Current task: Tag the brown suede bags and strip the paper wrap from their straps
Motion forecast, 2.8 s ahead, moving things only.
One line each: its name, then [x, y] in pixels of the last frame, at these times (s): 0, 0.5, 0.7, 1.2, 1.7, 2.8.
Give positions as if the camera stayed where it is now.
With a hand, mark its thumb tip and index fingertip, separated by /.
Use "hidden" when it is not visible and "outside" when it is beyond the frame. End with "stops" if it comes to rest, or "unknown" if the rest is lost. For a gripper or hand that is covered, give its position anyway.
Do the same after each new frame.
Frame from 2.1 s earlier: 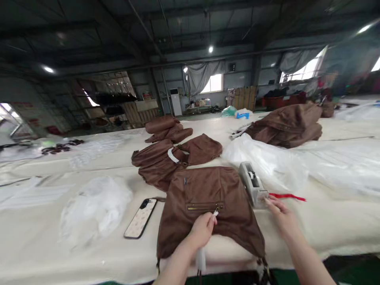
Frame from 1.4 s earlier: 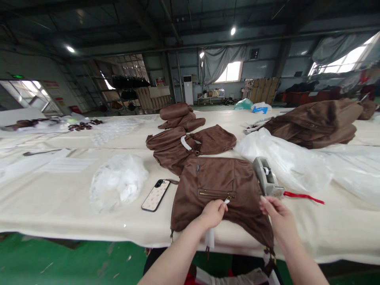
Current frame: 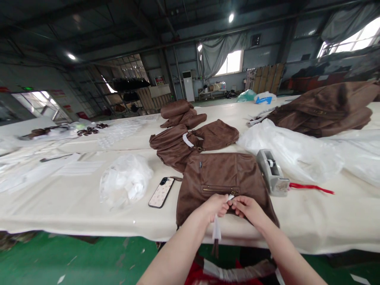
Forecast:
left hand: [228, 196]/[230, 206] [231, 200]/[234, 209] [232, 196]/[236, 209] [228, 207]/[229, 206] [226, 208]/[227, 199] [229, 204]/[234, 218]
right hand: [233, 204]/[232, 206] [230, 203]/[232, 208] [230, 201]/[235, 209] [238, 194]/[234, 209] [234, 203]/[236, 212] [235, 199]/[238, 211]

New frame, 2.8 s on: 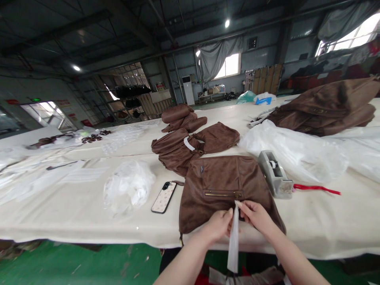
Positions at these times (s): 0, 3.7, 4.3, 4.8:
brown suede bag with wrapped strap: [228, 190] [220, 140] stops
brown suede bag with gold fitting: hidden [217, 204] [215, 188] [230, 191]
right hand: [238, 203]/[241, 215] [260, 214]/[257, 195] [234, 217]/[236, 218] [221, 212]/[216, 194]

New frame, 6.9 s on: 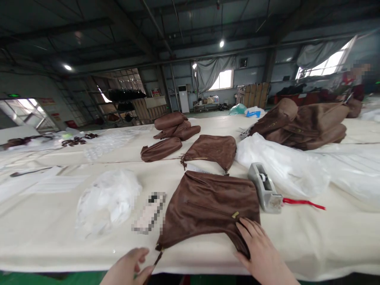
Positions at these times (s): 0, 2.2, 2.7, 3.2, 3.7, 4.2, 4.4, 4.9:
small white paper tag: hidden hidden [192, 214] [224, 221] [221, 212] [218, 219] stops

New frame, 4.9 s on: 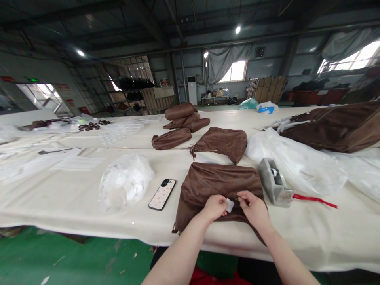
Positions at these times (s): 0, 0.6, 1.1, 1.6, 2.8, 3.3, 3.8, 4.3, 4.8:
left hand: [227, 207]/[231, 206] [232, 206]/[235, 208] [235, 203]/[236, 206] [232, 204]/[236, 207] [231, 200]/[235, 203] [230, 209]/[235, 198] [232, 202]/[234, 206] stops
right hand: [242, 199]/[238, 196] [242, 206]/[236, 204] [243, 207]/[238, 196] [237, 204]/[237, 210] [234, 200]/[234, 206] [237, 199]/[239, 208] [233, 203]/[233, 209] [288, 183]/[287, 187] [288, 195]/[288, 198]

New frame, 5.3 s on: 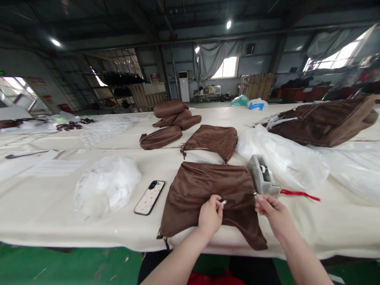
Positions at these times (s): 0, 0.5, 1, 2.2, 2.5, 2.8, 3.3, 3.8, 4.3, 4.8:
small white paper tag: [223, 203] [220, 206] hidden [225, 210] [229, 211] [231, 212] [232, 212] [232, 212] [237, 212] [236, 209]
piece of clear tape: [255, 196] [223, 204] [224, 206] [226, 210] [230, 211] [231, 212] [232, 212] [232, 212] hidden hidden
left hand: [219, 207]/[220, 201] [219, 209]/[219, 200] [219, 208]/[224, 204] [225, 211]/[228, 212] [228, 212]/[232, 212] [228, 215]/[232, 214] [231, 218]/[232, 220] [230, 222]/[235, 216] [233, 207]/[232, 208] [232, 202]/[232, 205]
right hand: [257, 199]/[256, 202] [224, 202]/[228, 209] [223, 205]/[226, 210] [226, 214]/[225, 218] [228, 212]/[230, 220] [235, 214]/[233, 216] [236, 214]/[237, 219] [235, 214]/[235, 219] [243, 215]/[242, 219] [241, 210]/[240, 213]

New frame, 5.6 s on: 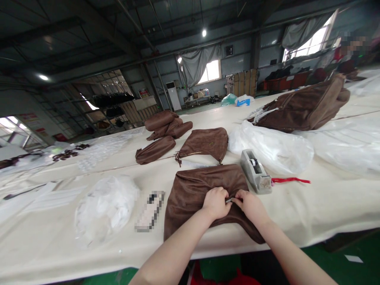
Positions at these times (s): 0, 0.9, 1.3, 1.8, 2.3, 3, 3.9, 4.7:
left hand: [230, 203]/[227, 200] [226, 200]/[225, 195] [227, 202]/[225, 195] [203, 196]/[197, 182] [204, 196]/[197, 183] [203, 195]/[197, 182] [199, 211]/[196, 186] [197, 199]/[193, 184]
right hand: [235, 199]/[237, 201] [237, 204]/[237, 206] [238, 204]/[238, 207] [226, 203]/[225, 207] [228, 205]/[227, 210] [232, 203]/[231, 206] [248, 210]/[247, 205] [270, 152]/[269, 153]

